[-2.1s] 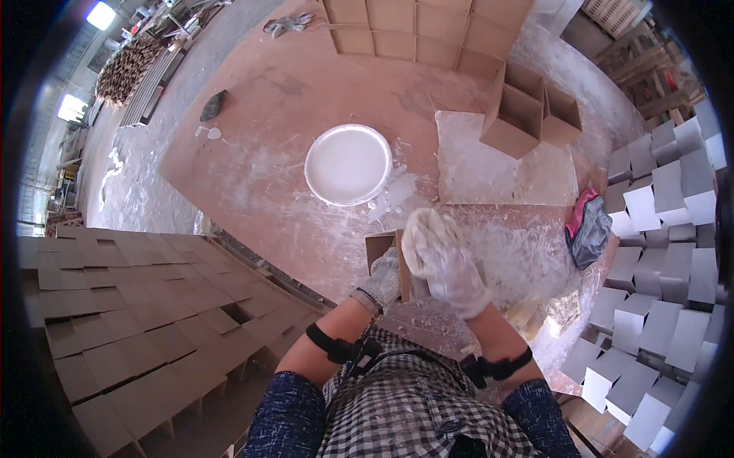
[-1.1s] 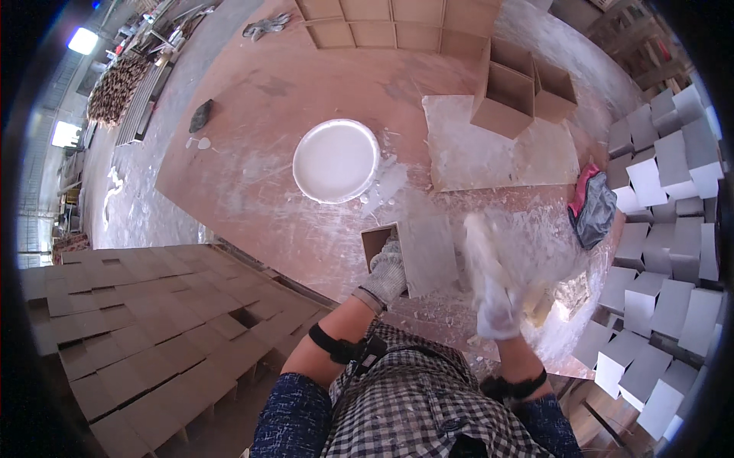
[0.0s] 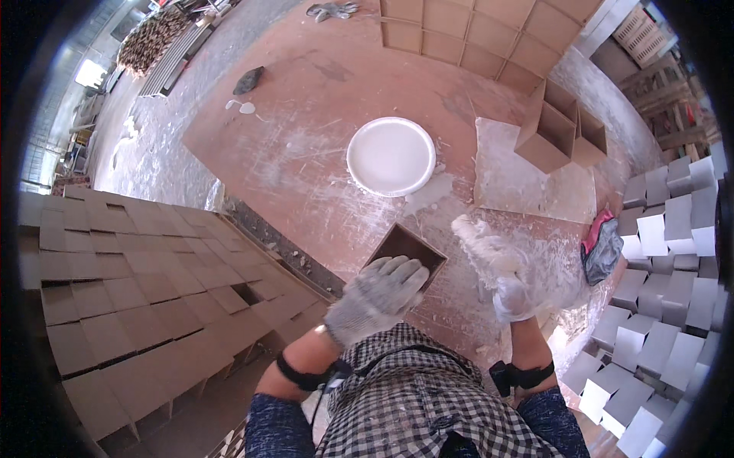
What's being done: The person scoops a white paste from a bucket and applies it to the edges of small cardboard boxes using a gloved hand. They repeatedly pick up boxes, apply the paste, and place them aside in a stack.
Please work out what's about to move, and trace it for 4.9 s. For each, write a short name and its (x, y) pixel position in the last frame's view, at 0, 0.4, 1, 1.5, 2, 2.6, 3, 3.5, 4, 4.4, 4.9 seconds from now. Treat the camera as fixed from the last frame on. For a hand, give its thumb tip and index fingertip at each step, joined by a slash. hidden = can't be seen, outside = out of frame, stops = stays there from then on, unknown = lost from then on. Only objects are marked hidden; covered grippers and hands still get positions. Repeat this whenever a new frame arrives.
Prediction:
white-coated open box: (404, 261) (407, 261) (423, 260) (438, 255) (437, 260) (433, 269) (416, 261) (416, 258) (434, 241) (431, 244) (437, 241)
round paste-soaked cloth pad: (479, 243) (432, 291) (450, 242) (505, 275) (461, 304) (472, 277) (454, 318) (457, 274) (488, 245) (470, 295) (464, 284)
left hand: (420, 298)/(427, 271) (386, 308)/(394, 290) (386, 299)/(407, 280) (433, 310)/(446, 291) (419, 299)/(428, 283) (430, 274)/(438, 269) (415, 279)/(412, 274) (420, 263)/(430, 255) (442, 253)/(437, 248) (432, 249)/(438, 241) (445, 253)/(444, 235)
right hand: (486, 272)/(482, 243) (431, 307)/(420, 281) (462, 264)/(436, 241) (496, 295)/(507, 270) (467, 327)/(461, 304) (475, 299)/(473, 276) (456, 326)/(461, 306) (450, 306)/(447, 283) (492, 266)/(492, 237) (470, 310)/(470, 286) (451, 309)/(457, 284)

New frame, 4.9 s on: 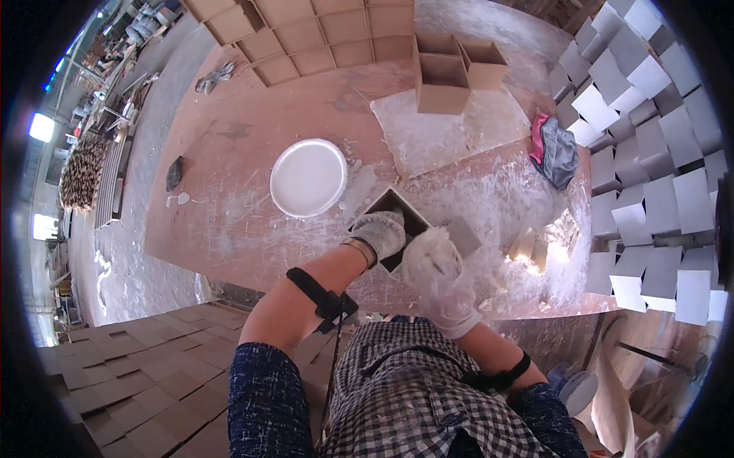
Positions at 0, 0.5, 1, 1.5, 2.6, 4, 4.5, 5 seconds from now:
white-coated open box: (391, 229) (391, 229) (399, 229) (374, 236) (409, 272) (401, 267) (405, 265) (415, 265)
round paste-soaked cloth pad: (428, 254) (454, 253) (412, 282) (421, 134) (426, 155) stops
worn yellowish sponge: (561, 232) (561, 232) (561, 232) (561, 232) (533, 220) (429, 281) (423, 282) (454, 322)
left hand: (403, 235)/(395, 220) (401, 238)/(394, 221) (397, 225)/(397, 220) (383, 255)/(384, 246) (404, 284)/(404, 271) (424, 284)/(427, 264) (429, 292)/(431, 279) (429, 289)/(425, 269)
right hand: (430, 283)/(422, 257) (467, 280)/(469, 256) (428, 302)/(408, 284) (420, 132)/(410, 128) (527, 246)/(526, 217) (431, 290)/(429, 261) (424, 295)/(414, 274) (449, 329)/(440, 315)

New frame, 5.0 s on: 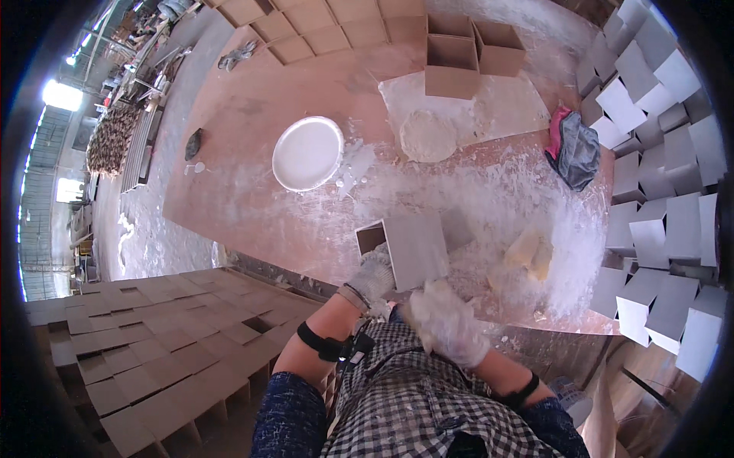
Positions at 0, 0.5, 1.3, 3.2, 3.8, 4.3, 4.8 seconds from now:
white-coated open box: (406, 251) (402, 247) (404, 249) (417, 262) (424, 260) (425, 256) (412, 254)
worn yellowish sponge: (427, 316) (436, 285) (438, 234) (465, 285) (461, 303) (428, 346) (434, 289)
left hand: (416, 277)/(417, 256) (402, 262)/(406, 246) (396, 224)/(413, 222) (416, 243)/(429, 244) (425, 257)/(427, 242) (429, 262)/(427, 244) (409, 255)/(415, 238)
right hand: (424, 323)/(413, 306) (435, 292)/(433, 264) (438, 253)/(433, 213) (459, 296)/(468, 262) (453, 321)/(459, 285) (436, 355)/(431, 324) (436, 302)/(441, 271)

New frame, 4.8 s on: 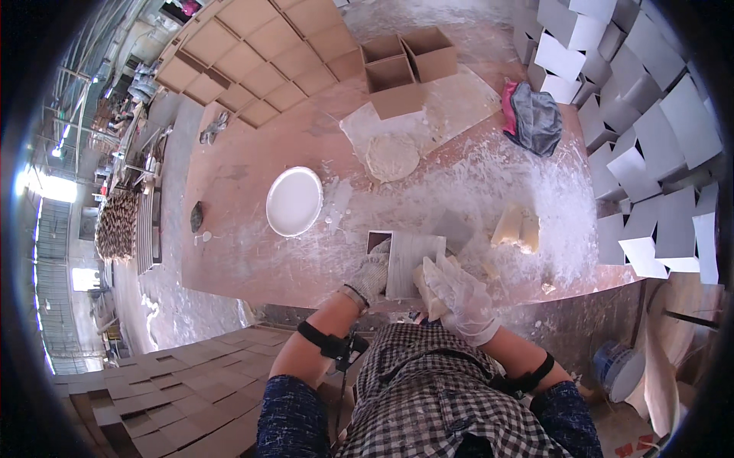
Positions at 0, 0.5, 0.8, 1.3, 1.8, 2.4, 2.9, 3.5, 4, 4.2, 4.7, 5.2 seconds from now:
worn yellowish sponge: (431, 290) (431, 306) (434, 245) (415, 242) (409, 240) (416, 234) (440, 289) (451, 322) (431, 259) (410, 234) (419, 249) (442, 274)
left hand: (405, 267)/(407, 251) (406, 259)/(406, 244) (394, 246)/(403, 245) (393, 238)/(410, 243) (412, 253)/(420, 246) (409, 256)/(405, 240) (408, 247)/(414, 244) (410, 264)/(418, 253) (389, 262)/(394, 251) (406, 259)/(414, 249) (396, 241)/(414, 242) (406, 263)/(418, 251)
right hand: (434, 300)/(430, 271) (431, 311)/(428, 280) (439, 269)/(441, 235) (420, 274)/(419, 235) (423, 267)/(415, 223) (423, 261)/(419, 224) (447, 296)/(441, 271) (445, 337)/(449, 306) (435, 274)/(428, 241) (421, 256)/(415, 222) (426, 274)/(424, 233) (446, 295)/(445, 260)

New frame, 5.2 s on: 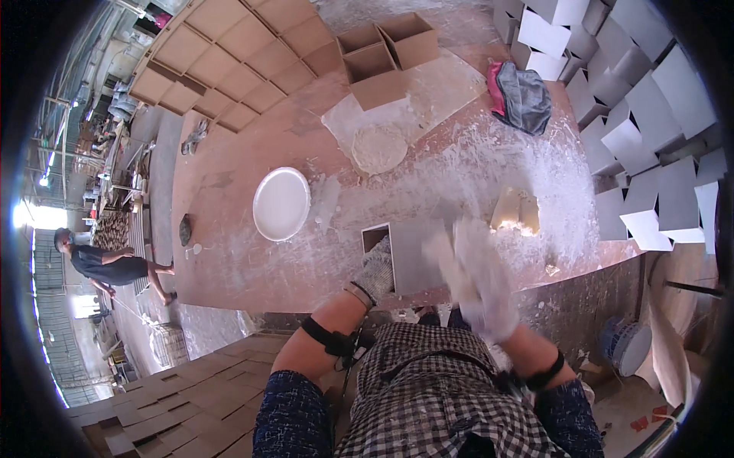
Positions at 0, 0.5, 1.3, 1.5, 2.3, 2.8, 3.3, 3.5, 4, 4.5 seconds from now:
white-coated open box: (406, 256) (410, 254) (406, 252) (393, 247) hidden hidden hidden hidden (398, 221) (398, 243)
worn yellowish sponge: (447, 263) (472, 313) (445, 258) (401, 268) (512, 256) (386, 280) (406, 292) (451, 276) (492, 270) (511, 250)
right hand: (453, 285)/(449, 248) (459, 327)/(456, 303) (453, 275)/(453, 238) (418, 282)/(405, 250) (511, 278)/(521, 231) (416, 310)/(411, 243) (425, 321)/(427, 271) (446, 299)/(460, 250) (495, 284)/(500, 257) (509, 264)/(510, 227)

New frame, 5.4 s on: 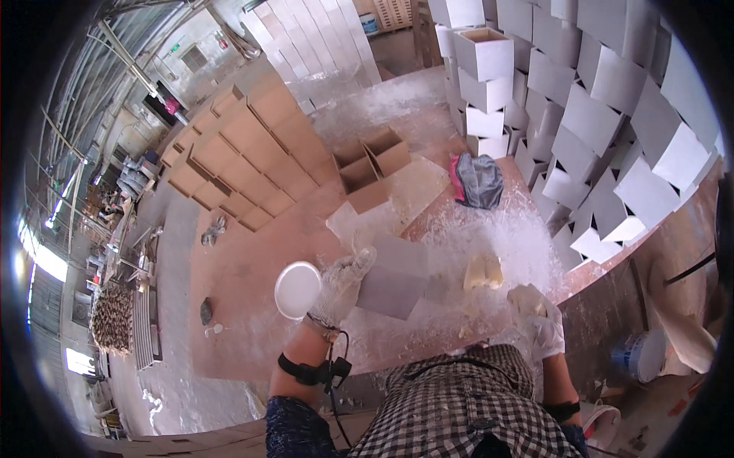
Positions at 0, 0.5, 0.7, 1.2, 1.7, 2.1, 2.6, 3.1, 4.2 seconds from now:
white-coated open box: (392, 277) (413, 151) (457, 135) (440, 151) (445, 85) (472, 21) (473, 29) (470, 24) (478, 17)
worn yellowish sponge: (526, 302) (547, 300) (550, 252) (568, 170) (508, 202) hidden hidden hidden (526, 307)
left hand: (366, 265)/(370, 260) (404, 100)/(396, 111) (420, 87)/(430, 82) (401, 106)/(418, 92) (431, 21)/(436, 31) outside (505, 5)/(481, 4) outside/(480, 2) (430, 284)/(429, 273)
right hand: (531, 318)/(530, 289) (540, 305)/(543, 283) (555, 264)/(550, 239) (585, 178)/(569, 150) (516, 208)/(515, 174) unknown

